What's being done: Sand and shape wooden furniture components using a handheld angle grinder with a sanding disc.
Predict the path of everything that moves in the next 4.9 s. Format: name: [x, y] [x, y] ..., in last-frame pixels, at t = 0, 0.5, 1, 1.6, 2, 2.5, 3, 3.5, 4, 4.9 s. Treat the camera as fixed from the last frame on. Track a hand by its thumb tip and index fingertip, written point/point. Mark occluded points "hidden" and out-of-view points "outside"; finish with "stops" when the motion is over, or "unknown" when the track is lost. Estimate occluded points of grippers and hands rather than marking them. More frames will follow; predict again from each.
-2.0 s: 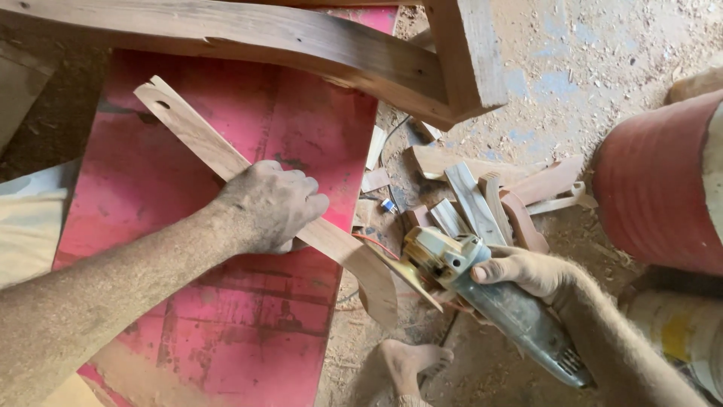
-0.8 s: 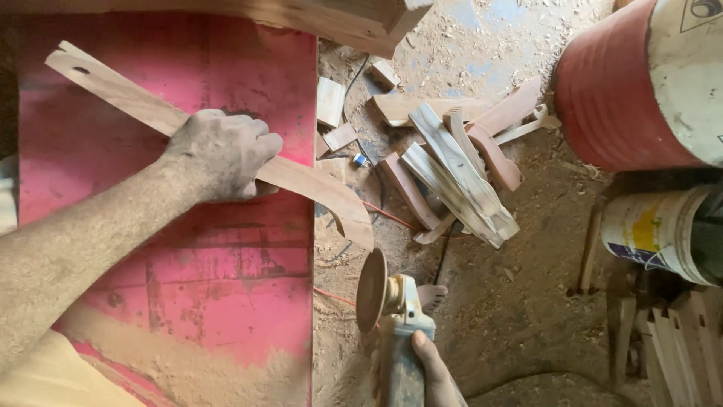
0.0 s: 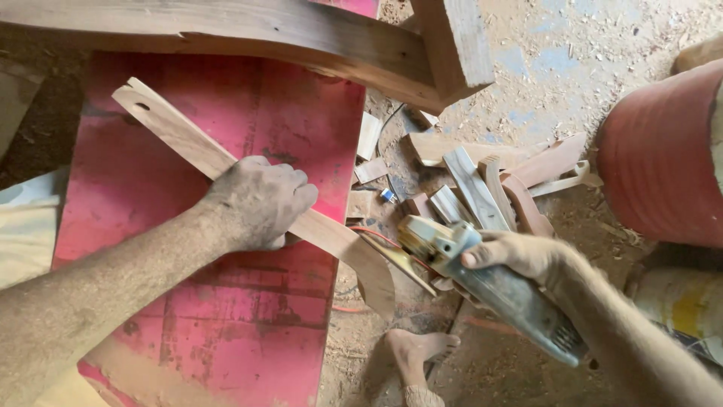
curved wooden furniture leg: [265, 198] [252, 187] [248, 193] [253, 194] [257, 194] [259, 189] [251, 188] [259, 193] [267, 199] [268, 193]
angle grinder with sanding disc: [483, 280] [462, 354] outside [452, 366] [460, 283] [420, 398] outside [461, 323] [461, 308] outside
left hand: [280, 226]/[296, 203] [282, 218]/[293, 196] [269, 224]/[287, 203] [272, 224]/[292, 208] [276, 224]/[293, 210] [273, 224]/[295, 203] [272, 220]/[291, 201] [269, 228]/[298, 203] [273, 229]/[315, 191] [273, 220]/[297, 198]
right hand: [468, 257]/[439, 260] [461, 338]/[431, 345] outside/[416, 358] [449, 349]/[416, 332] [442, 270]/[419, 270] [423, 382]/[397, 356] outside/[399, 355] [444, 305]/[415, 302] [444, 287]/[416, 291] outside/[362, 381]

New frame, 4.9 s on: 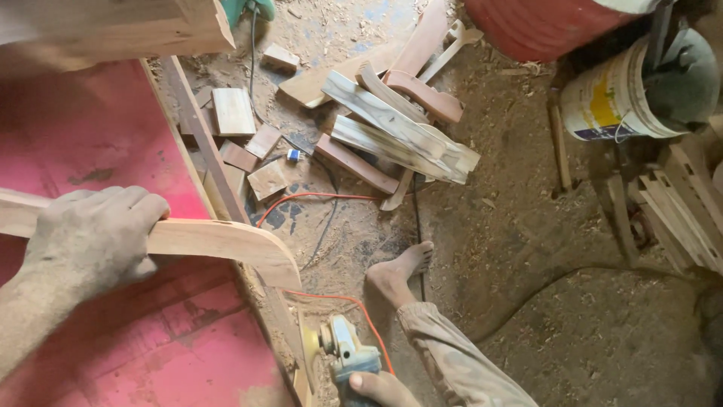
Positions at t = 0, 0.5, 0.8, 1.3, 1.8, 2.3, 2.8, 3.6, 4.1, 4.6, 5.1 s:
curved wooden furniture leg: [113, 231] [104, 233] [101, 232] [101, 232] [112, 224] [119, 227] [127, 241] [124, 239] [116, 244] [126, 250] [124, 255]
angle grinder with sanding disc: [359, 379] [365, 360] [399, 287] [359, 209] [369, 344] [385, 353] [408, 299] [413, 269] [378, 367] [395, 325] [389, 309]
left hand: [144, 254]/[151, 219] [142, 249]/[145, 221] [141, 255]/[155, 210] [139, 260]/[156, 192] [146, 241]/[159, 213] [143, 242]/[144, 199] [117, 249]/[125, 224] [114, 248]/[121, 224] [113, 247]/[125, 224] [112, 273]/[142, 224] [131, 274]/[148, 226]
right hand: [360, 371]/[338, 344] [368, 344]/[348, 314] [371, 269]/[355, 279] [324, 211]/[332, 226] [375, 325]/[353, 286] [388, 348]/[362, 302] [395, 289]/[372, 280] [392, 259]/[372, 263] [401, 357]/[377, 311] [392, 327]/[381, 298] [380, 321]/[371, 293]

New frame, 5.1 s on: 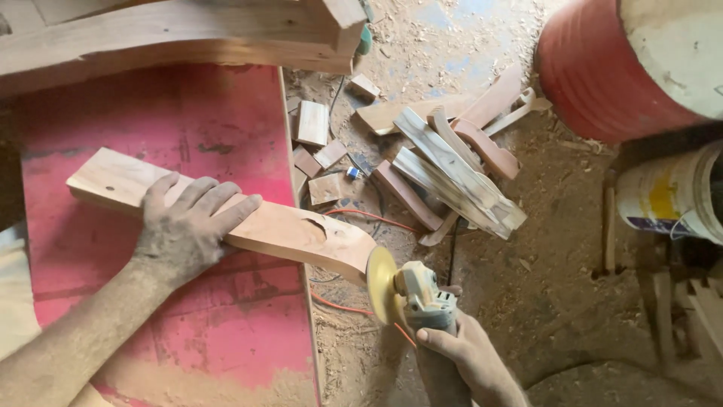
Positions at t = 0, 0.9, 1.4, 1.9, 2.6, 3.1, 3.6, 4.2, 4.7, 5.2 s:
curved wooden furniture leg: [226, 216] [192, 216] [198, 218] [198, 214] [192, 222] [177, 217] [183, 216] [192, 214] [190, 216] [145, 216]
angle grinder with sanding disc: [432, 328] [440, 345] [389, 287] [297, 275] [266, 259] [359, 275] [288, 249] [307, 250] [250, 251] [243, 317]
left hand: [224, 234]/[252, 197] [220, 256]/[196, 185] [168, 256]/[164, 188] [169, 252]/[169, 185] [154, 254]/[162, 191] [131, 256]/[131, 191] [97, 249]/[105, 195] [103, 253]/[111, 199] [109, 255]/[116, 196] [38, 268]/[34, 210]
right hand: [423, 335]/[414, 309] [417, 369]/[436, 330] [366, 310]/[394, 284] [275, 315]/[325, 280] [238, 301]/[300, 269] [315, 302]/[370, 291] [263, 287]/[320, 254] [279, 289]/[334, 251] [223, 288]/[274, 245] [205, 359]/[261, 306]

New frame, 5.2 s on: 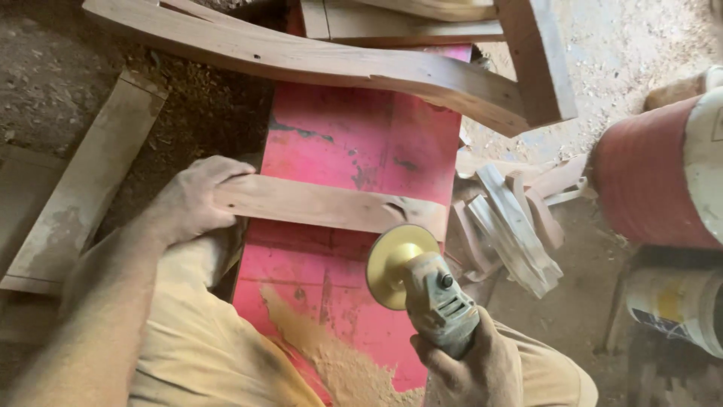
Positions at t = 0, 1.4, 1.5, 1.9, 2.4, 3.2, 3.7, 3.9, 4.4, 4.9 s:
curved wooden furniture leg: [330, 207] [299, 185] [297, 185] [305, 191] [314, 194] [329, 201] [323, 188] [319, 186] [305, 185] [314, 193]
angle grinder with sanding disc: [443, 314] [315, 204] [306, 204] [318, 208] [378, 219] [486, 234] [346, 218] [294, 213] [373, 229] [462, 238]
left hand: [234, 222]/[252, 175] [157, 202]/[229, 147] [157, 202]/[230, 147] [155, 200]/[234, 145] [210, 192]/[230, 147] [225, 195]/[236, 148] [152, 199]/[234, 141] [153, 197]/[234, 139] [175, 197]/[223, 142] [221, 198]/[226, 146]
right hand: [416, 339]/[447, 310] [300, 239]/[325, 195] [292, 238]/[317, 193] [303, 242]/[315, 202] [366, 254]/[385, 203] [423, 269]/[453, 235] [330, 252]/[353, 206] [285, 251]/[301, 213] [359, 264]/[384, 220] [443, 268]/[476, 240]

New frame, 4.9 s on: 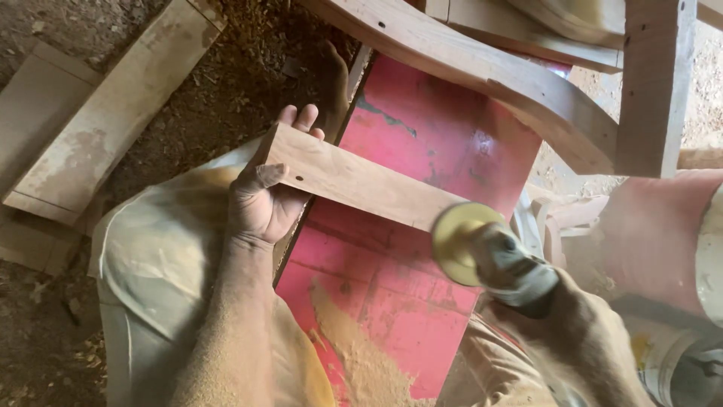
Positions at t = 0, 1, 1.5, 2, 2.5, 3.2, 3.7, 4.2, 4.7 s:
curved wooden furniture leg: [382, 192] [386, 190] [374, 187] [371, 195] [378, 207] [400, 195] [418, 192] [505, 215] [420, 211]
angle grinder with sanding disc: [517, 277] [369, 195] [442, 228] [499, 260] [537, 309] [541, 395] [534, 390] [526, 376] [536, 304]
left hand: [280, 174]/[292, 109] [184, 150]/[293, 108] [278, 164]/[287, 108] [274, 173]/[282, 111] [266, 174]/[276, 116] [378, 229]/[412, 172] [434, 220]/[423, 187] [522, 192]/[511, 163] [380, 173]/[398, 138]
right hand: [492, 305]/[528, 281] [344, 228]/[378, 191] [417, 260]/[453, 217] [474, 289]/[515, 270] [512, 324]/[532, 309] [570, 388]/[532, 365] [562, 386]/[529, 366] [547, 377]/[529, 348] [517, 332]/[523, 289]

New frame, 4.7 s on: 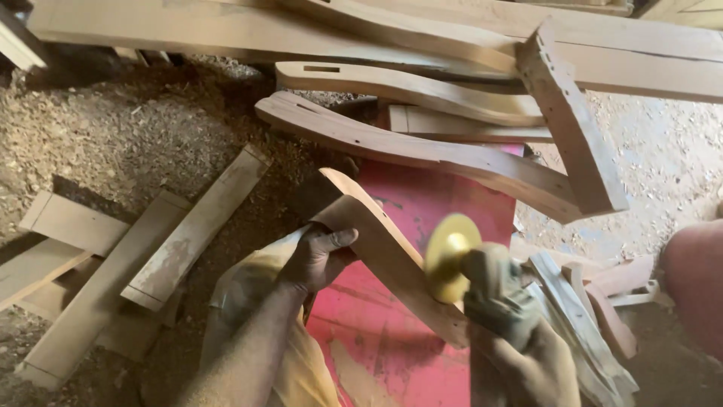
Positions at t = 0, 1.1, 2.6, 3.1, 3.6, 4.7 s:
curved wooden furniture leg: [384, 251] [353, 244] [359, 251] [371, 251] [351, 249] [353, 243]
angle grinder with sanding disc: [497, 311] [408, 254] outside [543, 370] [384, 283] [419, 298]
left hand: [349, 229]/[362, 210] [329, 235]/[342, 208] [324, 232]/[331, 204] [266, 193]/[304, 178] [268, 191]/[309, 187] [259, 192]/[301, 184]
right hand: [484, 334]/[488, 303] [391, 282]/[412, 260] outside outside/[531, 370] [359, 311]/[389, 267] [402, 330]/[427, 298]

